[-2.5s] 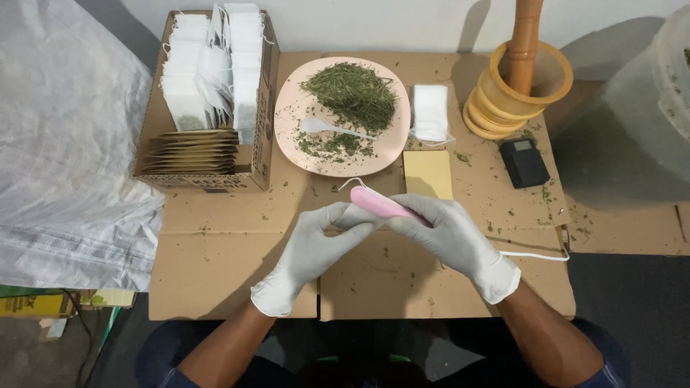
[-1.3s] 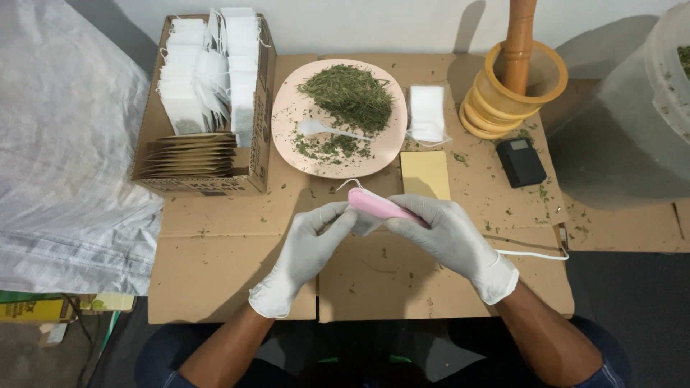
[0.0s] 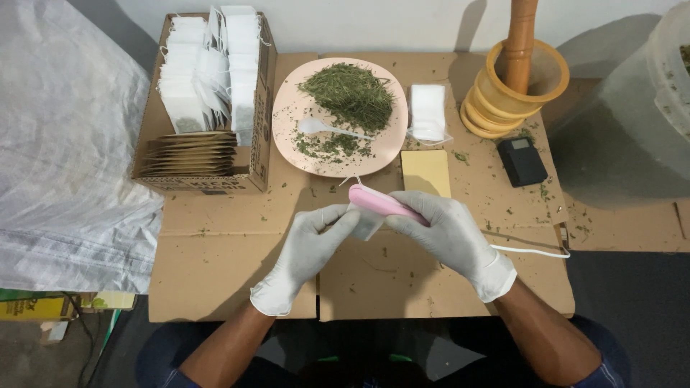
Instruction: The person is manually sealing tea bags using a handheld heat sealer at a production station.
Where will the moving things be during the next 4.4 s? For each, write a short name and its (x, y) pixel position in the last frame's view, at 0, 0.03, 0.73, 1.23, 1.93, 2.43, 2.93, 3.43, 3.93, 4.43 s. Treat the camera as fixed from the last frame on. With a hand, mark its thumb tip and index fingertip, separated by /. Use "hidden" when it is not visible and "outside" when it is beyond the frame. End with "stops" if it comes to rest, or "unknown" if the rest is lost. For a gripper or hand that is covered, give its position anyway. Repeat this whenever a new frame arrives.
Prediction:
pink handheld heat sealer: (390, 207) (390, 207) (390, 208) (433, 188) (486, 186) (485, 198) stops
white filled tea bag: (367, 224) (366, 224) (366, 224) (359, 205) (342, 199) (336, 195) (333, 194) (330, 192) (353, 211) (352, 222)
brown kraft paper pouch: (426, 175) (426, 175) (426, 175) (426, 175) (426, 175) (426, 175) (426, 175) (433, 178) (431, 185) (335, 258)
left hand: (358, 215)/(366, 211) (358, 215)/(366, 210) (363, 214)/(372, 209) (350, 206)/(359, 203) (332, 203)/(342, 198) (324, 199)/(333, 196) (324, 197)/(333, 191) (323, 196)/(333, 188) (343, 213)/(354, 206) (335, 225)/(344, 223)
right hand: (383, 221)/(384, 198) (383, 221)/(384, 197) (382, 223)/(383, 198) (420, 201)/(428, 167) (470, 199)/(496, 168) (428, 221)/(432, 195) (432, 208)/(427, 198) (455, 192)/(462, 189) (469, 171)/(455, 162) (388, 218)/(373, 216)

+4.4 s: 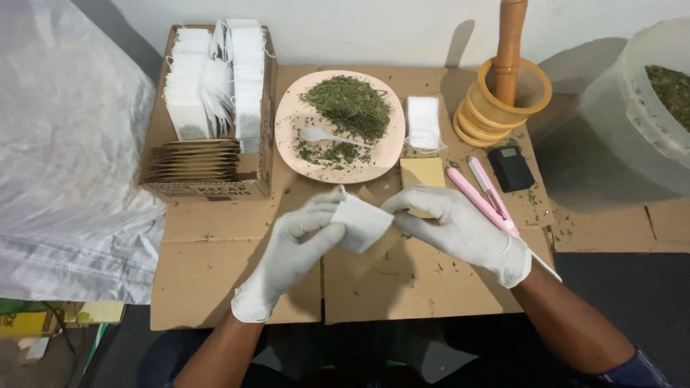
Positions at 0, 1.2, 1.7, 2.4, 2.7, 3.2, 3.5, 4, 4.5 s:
white filled tea bag: (361, 223) (365, 230) (365, 228) (389, 206) (403, 195) (379, 246) (385, 249) (383, 255) hidden
brown kraft paper pouch: (372, 246) (362, 247) (355, 216) (344, 232) (349, 242) (347, 221) (356, 229) (352, 238) (356, 245)
left hand: (345, 226)/(354, 224) (359, 237)/(371, 229) (358, 232)/(369, 223) (340, 219)/(349, 217) (344, 228)/(347, 242) (349, 230)/(341, 216) (359, 240)/(371, 207) (368, 260)/(361, 220) (368, 262)/(374, 219)
right hand: (395, 219)/(381, 217) (371, 230)/(364, 219) (380, 222)/(367, 212) (419, 198)/(409, 199) (395, 212)/(396, 201) (367, 230)/(367, 221) (364, 231)/(373, 227) (359, 234)/(365, 244) (368, 237)/(375, 229)

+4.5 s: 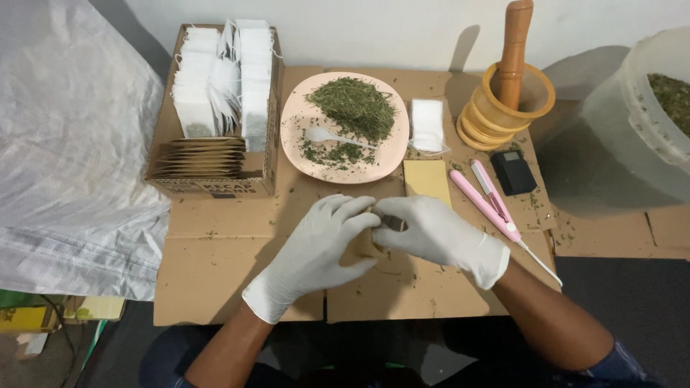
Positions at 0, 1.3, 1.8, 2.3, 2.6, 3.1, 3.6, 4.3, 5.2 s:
white filled tea bag: hidden hidden hidden hidden (418, 202) (410, 213) (399, 206) (385, 197) (374, 193)
brown kraft paper pouch: (363, 244) (371, 249) (374, 245) (366, 234) (362, 226) (364, 233) (364, 232) (358, 222) (351, 213)
left hand: (373, 262)/(380, 219) (380, 277)/(388, 205) (381, 266)/(386, 208) (372, 254)/(375, 193) (370, 247)/(358, 178) (373, 257)/(361, 182) (380, 260)/(360, 180) (380, 249)/(346, 173) (363, 231)/(337, 172)
right hand: (374, 237)/(381, 229) (383, 250)/(395, 242) (384, 240)/(385, 228) (381, 231)/(377, 214) (424, 205)/(417, 186) (421, 206)/(413, 192) (398, 196)/(393, 179) (382, 207)/(385, 185) (377, 208)/(367, 192)

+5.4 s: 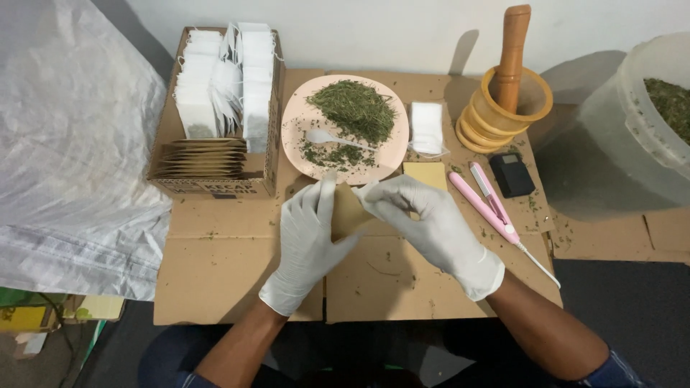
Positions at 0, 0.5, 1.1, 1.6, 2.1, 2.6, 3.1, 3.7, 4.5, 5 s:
brown kraft paper pouch: (348, 213) (348, 212) (348, 211) (344, 212) (344, 212) (347, 213) (361, 196) (361, 215) (362, 206) (355, 192)
left hand: (360, 229)/(336, 170) (356, 226)/(334, 171) (353, 224)/(336, 174) (356, 220)/(336, 173) (354, 218)/(338, 174) (342, 224)/(344, 178) (320, 194)/(336, 190) (318, 196)/(343, 186) (346, 211)/(350, 196) (342, 207)/(345, 192)
right hand: (375, 206)/(361, 195) (372, 202)/(369, 171) (368, 197)/(363, 192) (365, 204)/(366, 196) (359, 222)/(354, 219) (339, 230)/(335, 226) (378, 213)/(353, 199) (369, 248)/(343, 212) (372, 224)/(349, 201) (417, 188)/(430, 158)

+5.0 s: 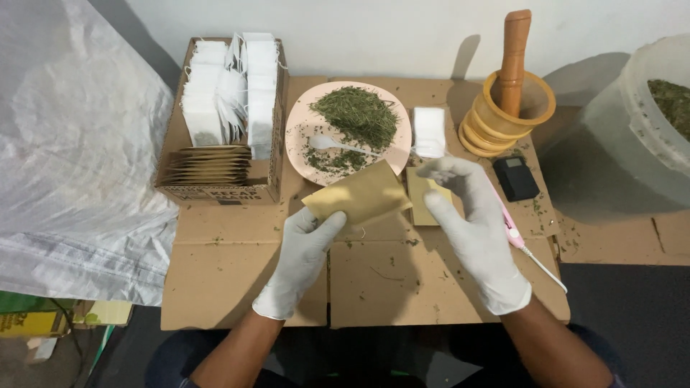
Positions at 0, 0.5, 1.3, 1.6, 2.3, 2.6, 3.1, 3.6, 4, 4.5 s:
brown kraft paper pouch: (358, 197) (368, 208) (385, 257) (384, 255) (381, 261) (381, 266) (380, 261) (382, 260) (381, 266) (378, 256)
left hand: (346, 212)/(348, 197) (366, 227)/(368, 206) (389, 237)/(386, 228) (378, 229)/(379, 223) (371, 231)/(379, 221) (371, 232)/(379, 221) (365, 226)/(374, 216) (370, 237)/(381, 226) (365, 240)/(378, 231) (358, 234)/(371, 221)
right hand: (419, 194)/(432, 163) (395, 196)/(407, 221) (390, 236)/(394, 237) (394, 232)/(387, 224) (400, 235)/(388, 227) (396, 233)/(385, 222) (408, 231)/(391, 222) (400, 218)/(379, 225) (393, 241)/(382, 229) (397, 236)/(386, 225)

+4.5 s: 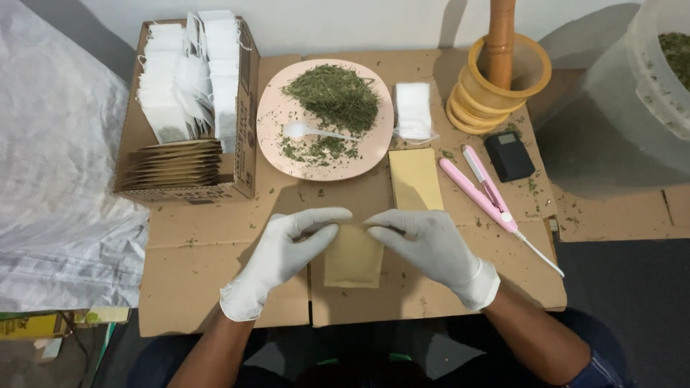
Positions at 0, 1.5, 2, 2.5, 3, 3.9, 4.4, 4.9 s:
pink handheld heat sealer: (481, 191) (498, 170) (397, 201) (395, 203) (389, 209) (372, 228) stops
brown kraft paper pouch: (354, 254) (338, 201) (349, 211) (354, 216) (358, 225) (355, 244) hidden hidden
left hand: (331, 232)/(345, 217) (328, 218)/(329, 192) (337, 229)/(341, 204) (344, 233)/(348, 210) (342, 233)/(345, 195) (349, 242)/(351, 213) stops
right hand: (373, 232)/(362, 220) (494, 186)/(506, 157) (385, 223)/(389, 170) (387, 223)/(391, 189) (387, 226)/(385, 198) (373, 241)/(369, 214) stops

